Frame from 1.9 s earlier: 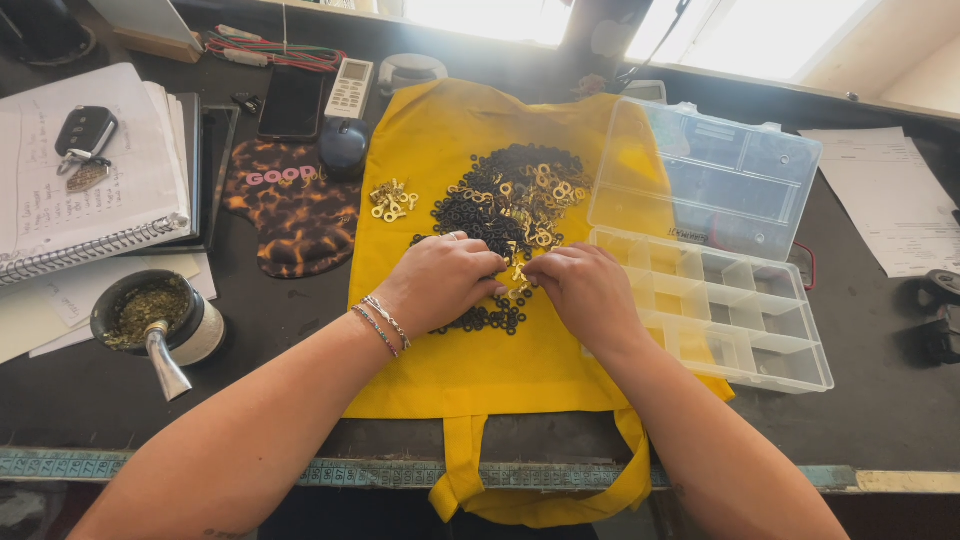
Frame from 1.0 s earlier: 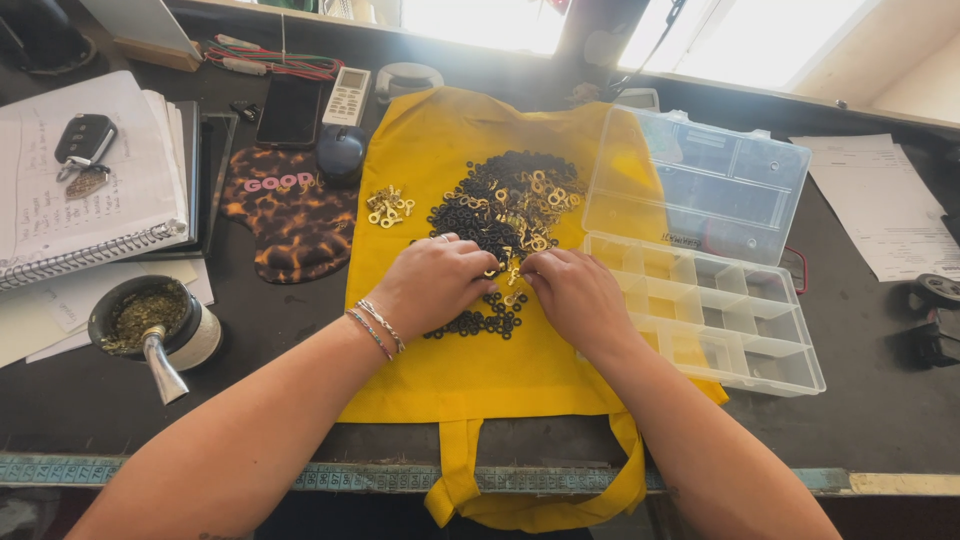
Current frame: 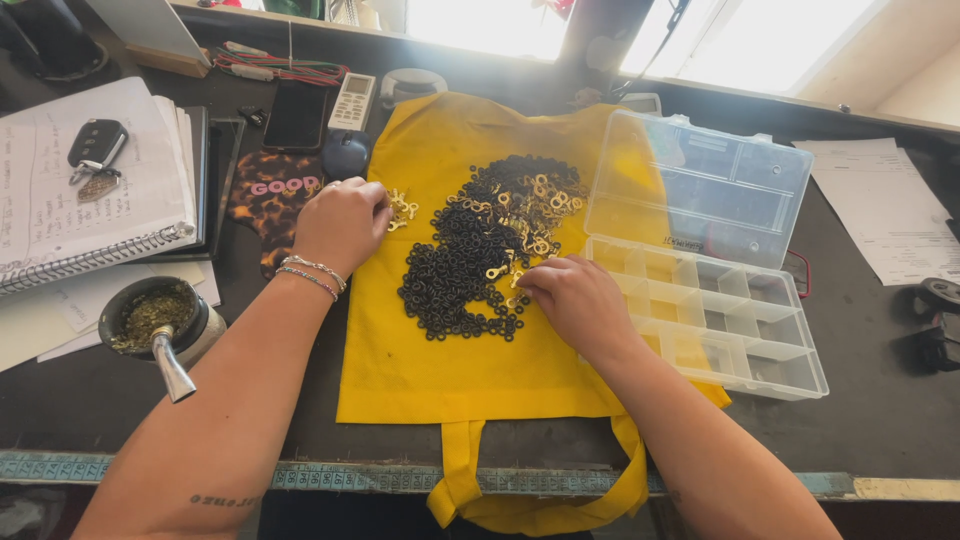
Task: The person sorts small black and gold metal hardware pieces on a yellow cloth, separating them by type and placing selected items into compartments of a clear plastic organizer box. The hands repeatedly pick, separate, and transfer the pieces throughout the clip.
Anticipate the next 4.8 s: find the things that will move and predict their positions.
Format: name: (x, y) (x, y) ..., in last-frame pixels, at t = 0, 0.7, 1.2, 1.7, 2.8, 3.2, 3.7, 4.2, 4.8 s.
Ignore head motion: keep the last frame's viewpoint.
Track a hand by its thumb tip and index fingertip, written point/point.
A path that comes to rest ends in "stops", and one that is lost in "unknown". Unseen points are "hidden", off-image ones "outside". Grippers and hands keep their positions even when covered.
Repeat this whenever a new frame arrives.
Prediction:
left hand: (386, 208)/(381, 207) (446, 232)/(440, 221) (505, 289)/(492, 281) (396, 205)/(388, 200) (507, 296)/(508, 285) (431, 220)/(434, 220) (384, 204)/(391, 187) (430, 214)/(434, 207) (423, 204)/(419, 207)
right hand: (529, 288)/(523, 286) (526, 286)/(522, 274) (519, 282)/(513, 275) (517, 298)/(515, 289) (510, 290)/(502, 283) (523, 287)/(517, 262) (511, 295)/(513, 275) (524, 273)/(522, 263) (516, 285)/(517, 260)

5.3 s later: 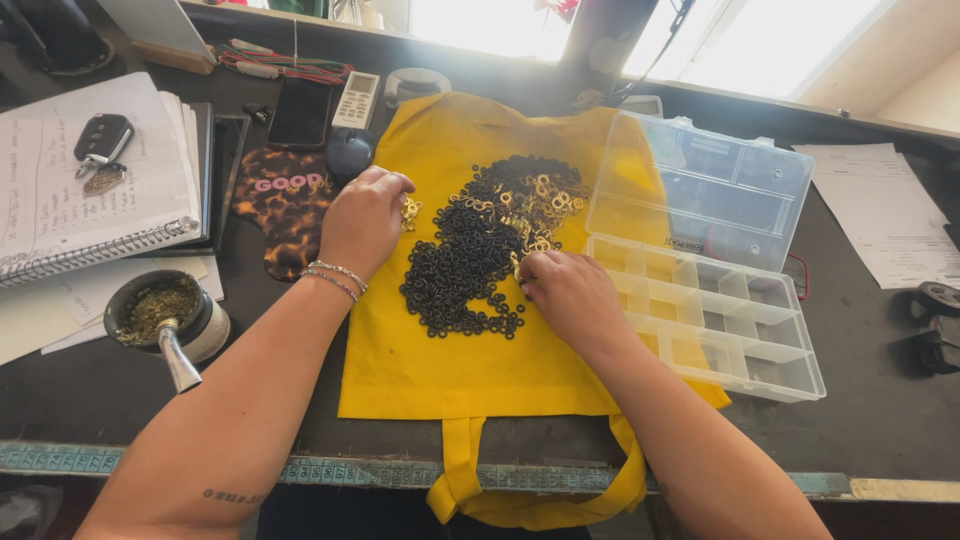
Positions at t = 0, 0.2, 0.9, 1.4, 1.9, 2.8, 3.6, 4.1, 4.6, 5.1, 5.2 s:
left hand: (403, 194)/(410, 189) (442, 212)/(447, 207) (465, 238)/(470, 231) (500, 256)/(492, 252) (392, 210)/(392, 198) (466, 234)/(453, 240) (439, 222)/(433, 213) (435, 219)/(430, 211) (434, 220)/(430, 211) (431, 219)/(426, 211) (443, 225)/(436, 218)
right hand: (525, 289)/(530, 280) (521, 288)/(521, 272) (529, 286)/(526, 279) (522, 277)/(519, 263) (518, 289)/(513, 281) (523, 279)/(519, 262) (528, 289)/(529, 279) (536, 282)/(531, 274) (535, 278)/(523, 271) (522, 285)/(521, 281) (524, 271)/(522, 267)

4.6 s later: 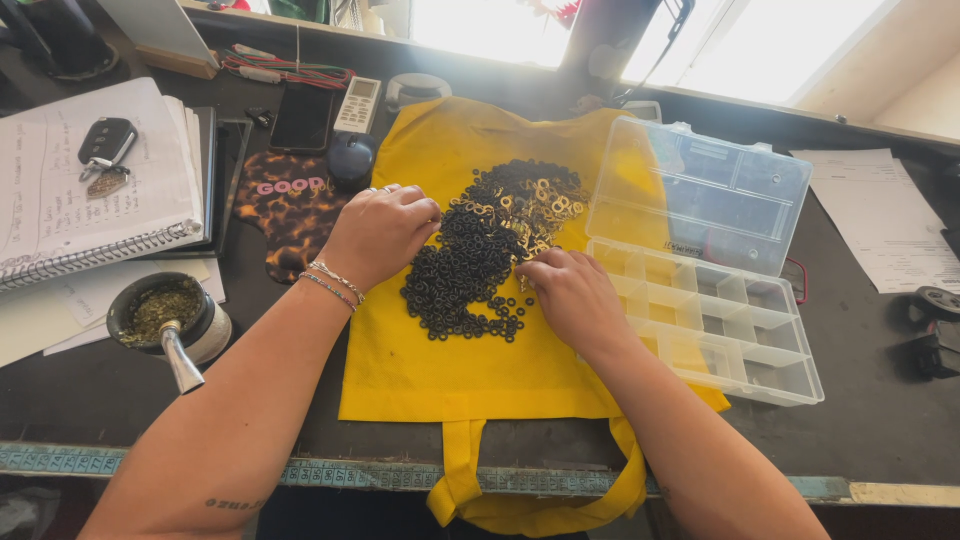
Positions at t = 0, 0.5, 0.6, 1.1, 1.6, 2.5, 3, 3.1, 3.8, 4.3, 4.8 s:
left hand: (435, 224)/(431, 215) (432, 223)/(427, 215) (444, 229)/(437, 222) (519, 285)/(512, 277) (409, 217)/(406, 207) (441, 232)/(438, 219) (442, 232)/(438, 217) (441, 232)/(438, 217) (447, 238)/(445, 223) (506, 283)/(504, 275) (397, 216)/(398, 206)
right hand: (535, 281)/(524, 275) (522, 289)/(521, 285) (525, 274)/(523, 271) (523, 282)/(519, 269) (536, 268)/(533, 250) (528, 294)/(522, 264) (529, 292)/(528, 276) (530, 288)/(527, 269) (535, 264)/(537, 260) (509, 288)/(502, 285) (528, 277)/(517, 255)

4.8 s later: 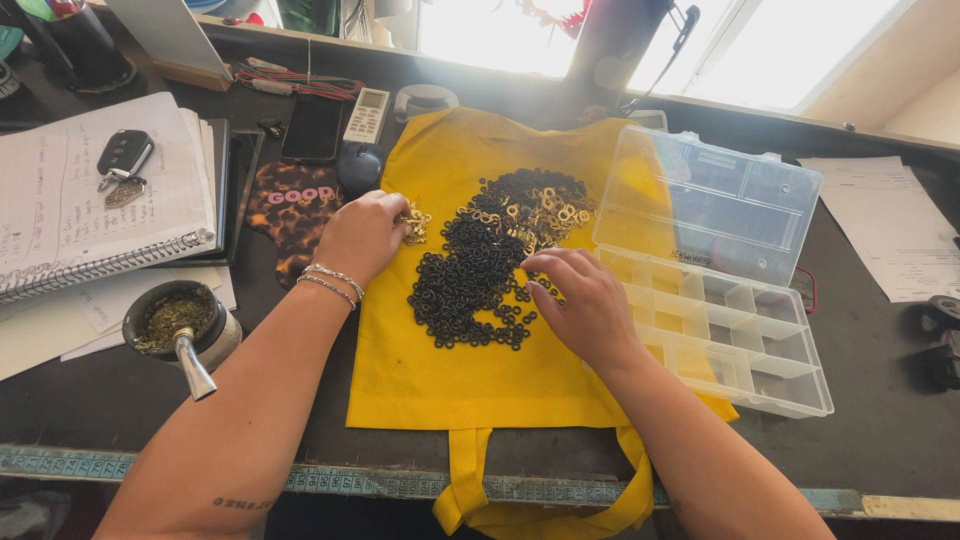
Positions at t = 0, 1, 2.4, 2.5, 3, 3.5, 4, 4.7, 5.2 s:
left hand: (405, 224)/(405, 215) (503, 300)/(499, 261) (505, 303)/(504, 275) (507, 306)/(505, 279) (511, 306)/(506, 277) (512, 292)/(501, 285) (454, 220)/(451, 216) (416, 170)/(415, 169) (430, 213)/(416, 203)
right hand: (534, 285)/(523, 264) (536, 303)/(532, 276) (536, 295)/(534, 286) (536, 292)/(534, 284) (540, 279)/(538, 277) (535, 281)/(534, 283) (531, 291)/(529, 278) (535, 292)/(539, 287) (544, 286)/(550, 276)

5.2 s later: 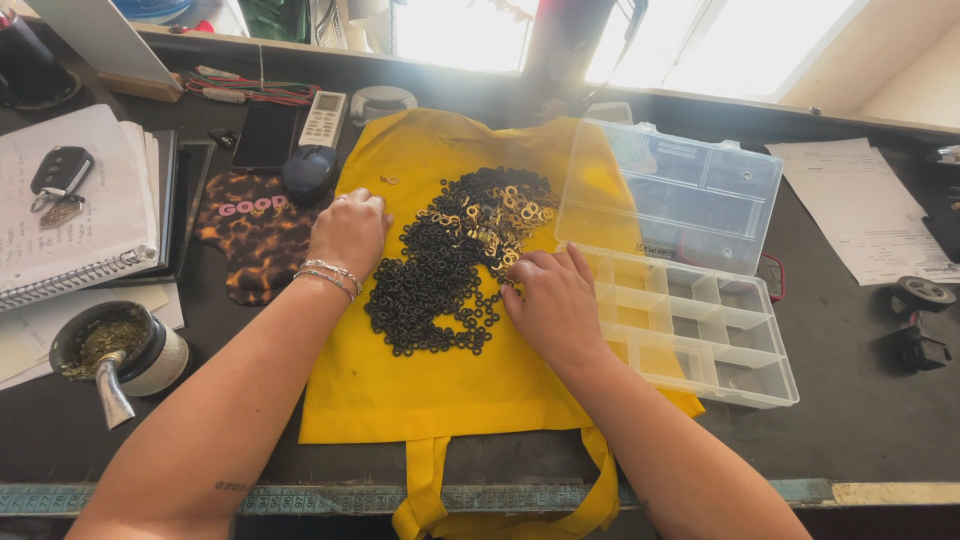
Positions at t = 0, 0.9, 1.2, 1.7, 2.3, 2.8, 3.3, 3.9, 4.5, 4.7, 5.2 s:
gold ring-shaped piece: hidden hidden hidden hidden hidden hidden (482, 282) (388, 178) stops
left hand: (390, 219)/(376, 210) (495, 222)/(486, 223) (480, 253)/(479, 253) (466, 287)/(484, 263) (479, 317)/(466, 294) (472, 294)/(482, 273) (482, 284)/(484, 264) (384, 180)/(383, 182) (419, 221)/(423, 202) (423, 242)/(426, 229) (455, 271)/(454, 260)
right hand: (505, 290)/(512, 279) (509, 289)/(510, 269) (489, 286)/(494, 254) (498, 300)/(492, 286) (505, 303)/(498, 298) (499, 296)/(494, 286) (492, 291)/(491, 282) (492, 303)/(490, 293) (492, 304)/(493, 299) stops

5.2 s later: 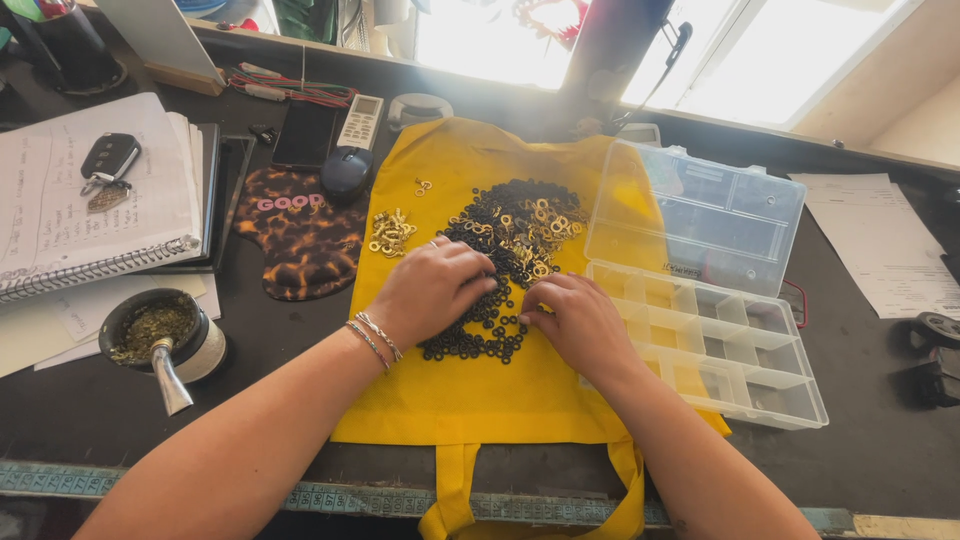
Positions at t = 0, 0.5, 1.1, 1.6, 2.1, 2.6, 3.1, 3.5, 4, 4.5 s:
clear plastic organizer box: (696, 287) (696, 287) (696, 287) (696, 287) (700, 292) (697, 282) (696, 281) (671, 277) (662, 282) (662, 282)
pile of black washers: (477, 312) (477, 312) (477, 312) (493, 306) (474, 302) (478, 296) (483, 303) (475, 301) (486, 309) (475, 290)
gold ring-shaped piece: hidden (508, 288) (417, 195) stops
left hand: (492, 280)/(491, 270) (505, 294)/(493, 291) (409, 187)/(407, 181) (513, 332)/(507, 275) (495, 334)/(495, 282) (495, 377)/(509, 294) (510, 365)/(524, 310) (467, 336)/(471, 294) (479, 352)/(492, 316) (518, 358)/(512, 348)
right hand: (523, 318)/(528, 311) (524, 305)/(518, 284) (574, 266)/(577, 241) (563, 274)/(564, 246) (571, 278)/(574, 261) (583, 298)/(576, 282) (584, 291)/(575, 280) (563, 300)/(562, 293) (521, 362)/(521, 344) (520, 343)/(522, 339)

